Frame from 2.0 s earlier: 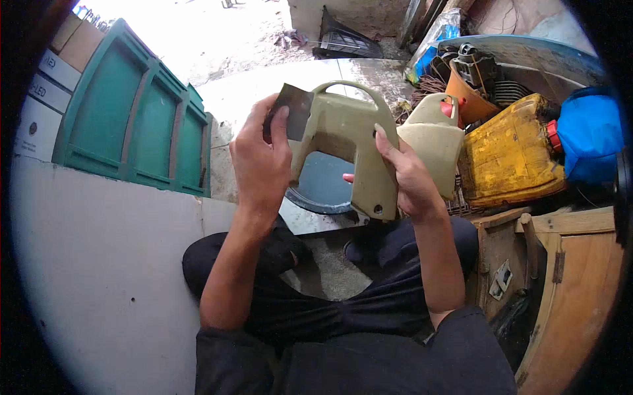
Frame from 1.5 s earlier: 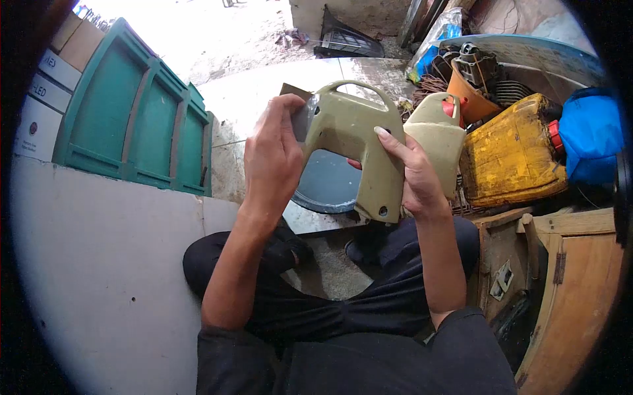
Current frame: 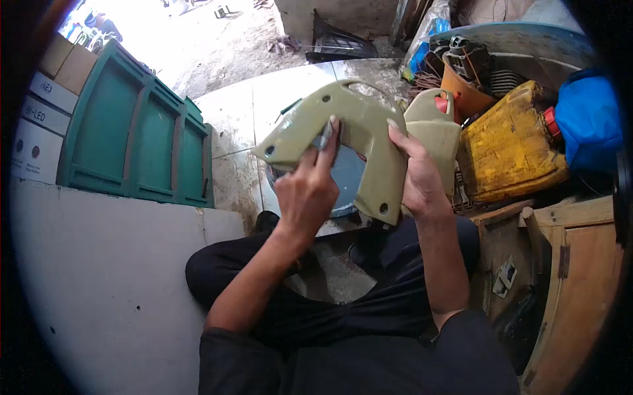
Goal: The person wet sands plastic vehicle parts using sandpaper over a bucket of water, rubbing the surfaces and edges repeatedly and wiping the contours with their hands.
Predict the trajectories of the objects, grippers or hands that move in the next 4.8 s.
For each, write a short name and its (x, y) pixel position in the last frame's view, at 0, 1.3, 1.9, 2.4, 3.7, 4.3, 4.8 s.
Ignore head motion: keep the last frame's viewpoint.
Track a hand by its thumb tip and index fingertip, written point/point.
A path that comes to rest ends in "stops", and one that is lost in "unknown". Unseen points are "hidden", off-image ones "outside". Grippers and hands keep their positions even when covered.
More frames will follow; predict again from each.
dark sandpaper piece: (325, 137) (351, 153) (348, 144) (355, 150) (356, 154) (352, 147) (346, 142)
left hand: (322, 170)/(337, 121) (336, 185)/(360, 144) (327, 172)/(353, 134) (331, 174)/(362, 135) (349, 179)/(370, 148) (339, 174)/(370, 138) (338, 172)/(361, 134)

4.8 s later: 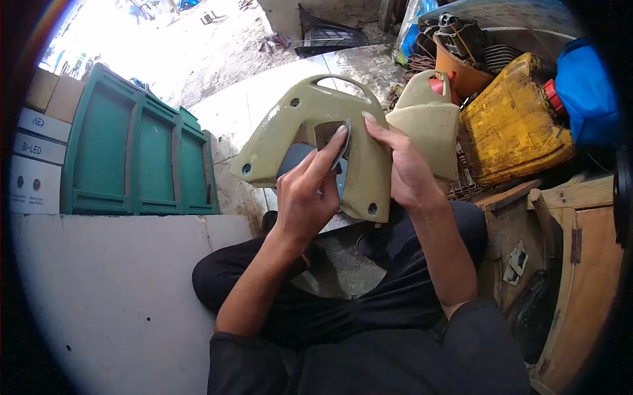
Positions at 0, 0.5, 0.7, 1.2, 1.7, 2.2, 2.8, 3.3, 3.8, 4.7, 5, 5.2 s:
olive U-shaped plastic panel: (322, 114) (326, 116) (321, 119) (327, 133) (328, 132) (326, 131) (347, 115) (346, 133) (344, 118) (343, 123) (343, 126) (339, 126)
dark sandpaper piece: (331, 137) (342, 146) (330, 137) (342, 156) (331, 152) (340, 161) (328, 135) (282, 115) (305, 137) (322, 159) (323, 160) (316, 155)
left hand: (328, 169)/(344, 127) (330, 180)/(356, 138) (328, 171)/(344, 125) (321, 188)/(348, 146) (319, 186)/(333, 136) (327, 201)/(350, 154) (316, 169)/(333, 124) (288, 153)/(306, 113) (313, 164)/(305, 127) (349, 169)/(313, 147) (359, 179)/(315, 153) (353, 174)/(303, 141)
right hand: (375, 115)/(352, 114) (378, 111)/(354, 113) (371, 115)/(346, 117) (366, 116)/(343, 125) (365, 118)/(343, 125) (365, 118)/(342, 122) (383, 102)/(356, 98) (379, 113)/(355, 115) (367, 117)/(346, 126) (355, 129)/(341, 136) (355, 131)/(341, 138) (353, 132)/(337, 141)

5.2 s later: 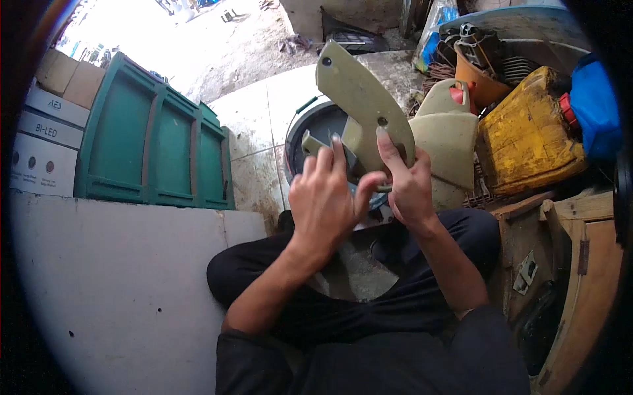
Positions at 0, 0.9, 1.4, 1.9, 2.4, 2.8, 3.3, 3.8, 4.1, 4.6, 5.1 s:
olive U-shaped plastic panel: (369, 129) (380, 130) (383, 125) (377, 127) (364, 134) (349, 139) (356, 145) (353, 146) (356, 153) (359, 155) (356, 159)
dark sandpaper piece: (344, 156) (363, 161) (360, 154) (335, 138) (276, 134) (249, 129) (254, 120) (367, 157) (362, 161) (365, 163) (366, 165)
left hand: (380, 176)/(332, 142) (393, 184)/(342, 141) (391, 185)/(354, 139) (366, 158)/(326, 122) (330, 145)/(272, 117) (302, 128)/(246, 112) (281, 126)/(269, 108) (376, 179)/(372, 150) (364, 170)/(364, 144) (363, 177)/(360, 148) (366, 179)/(357, 153)
right hand: (383, 135)/(366, 143) (407, 121)/(388, 117) (416, 120)/(403, 113) (417, 123)/(398, 113) (408, 127)/(382, 114) (412, 120)/(383, 108) (414, 111)/(382, 108) (405, 123)/(381, 116) (405, 124)/(379, 120) (400, 123)/(377, 121) (395, 126)/(374, 124)

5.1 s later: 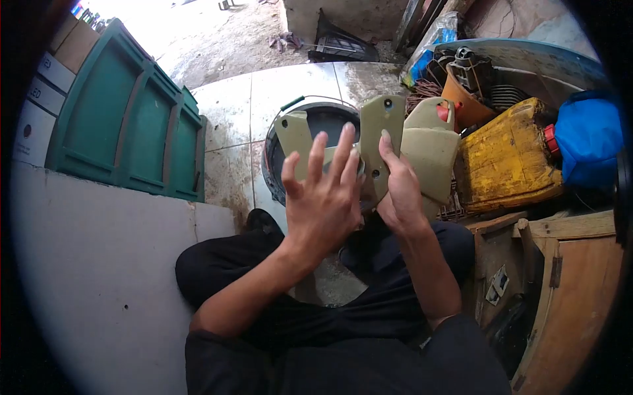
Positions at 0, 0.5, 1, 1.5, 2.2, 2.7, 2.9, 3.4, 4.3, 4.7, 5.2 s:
dark sandpaper piece: (356, 170) (356, 171) (354, 166) (354, 165) (356, 164) (356, 168) (365, 178) (360, 172) (349, 164) (344, 159) (330, 151)
left hand: (354, 183)/(349, 156) (354, 184)/(352, 159) (353, 187)/(349, 161) (353, 178)/(347, 152) (356, 186)/(353, 159) (351, 182)/(351, 154) (358, 189)/(356, 159) (359, 191)/(355, 166) (347, 176)/(346, 153) (343, 174)/(343, 150) (332, 161)/(325, 141)

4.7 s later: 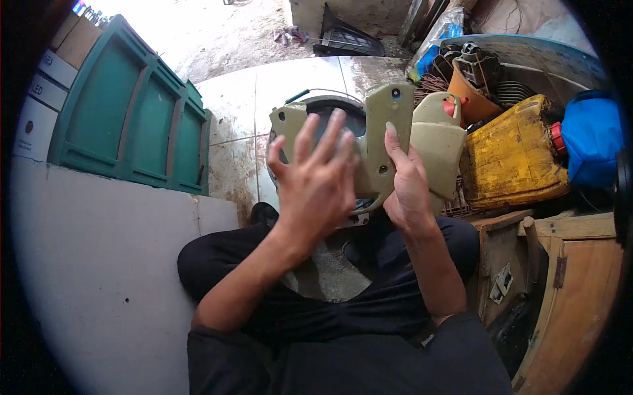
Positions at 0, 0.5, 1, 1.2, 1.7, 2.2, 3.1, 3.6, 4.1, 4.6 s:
olive U-shaped plastic panel: (350, 155) (352, 155) (358, 150) (361, 148) (354, 152) (352, 153) (358, 153) (356, 152) (358, 150) (364, 147)
dark sandpaper piece: (349, 152) (335, 143) (342, 138) (357, 150) (359, 149) (354, 150) (367, 163) (351, 145) (350, 143) (361, 159)
left hand: (348, 167)/(347, 142) (337, 154)/(330, 133) (341, 152)/(339, 129) (357, 163)/(359, 141) (360, 169)/(361, 145) (355, 166)/(351, 141) (356, 174)/(364, 151) (356, 163)/(356, 141) (347, 156)/(344, 134) (358, 167)/(353, 149)
right hand: (395, 127)/(374, 122) (394, 128)/(374, 122) (407, 129)/(387, 122) (407, 127)/(387, 119) (402, 127)/(380, 123) (398, 129)/(379, 124) (402, 126)/(381, 122) (400, 125)/(379, 121) (404, 127)/(382, 123) (416, 121)/(393, 115)

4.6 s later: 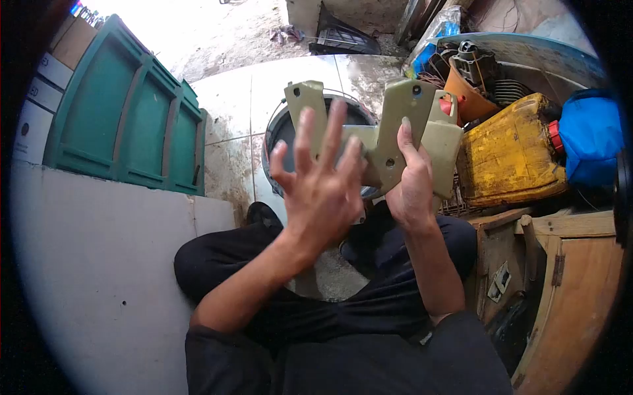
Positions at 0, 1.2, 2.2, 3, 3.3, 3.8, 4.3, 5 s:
olive U-shaped plastic panel: (361, 146) (366, 143) (385, 137) (383, 137) (381, 139) (381, 138) (388, 136) (384, 139)
dark sandpaper piece: (358, 158) (363, 158) (374, 161) (371, 163) (351, 153) (356, 155) (363, 163) (337, 146)
left hand: (355, 166)/(350, 148) (353, 172)/(356, 147) (366, 177)/(371, 146) (365, 170)/(372, 146) (350, 156)/(353, 132) (357, 163)/(358, 138) (362, 173)/(365, 147) (344, 156)/(345, 133)
right hand: (413, 120)/(390, 113) (411, 119)/(386, 110) (439, 125)/(402, 106) (436, 132)/(400, 109) (438, 134)/(396, 111) (440, 134)/(400, 111) (445, 133)/(403, 109) (449, 137)/(409, 111)

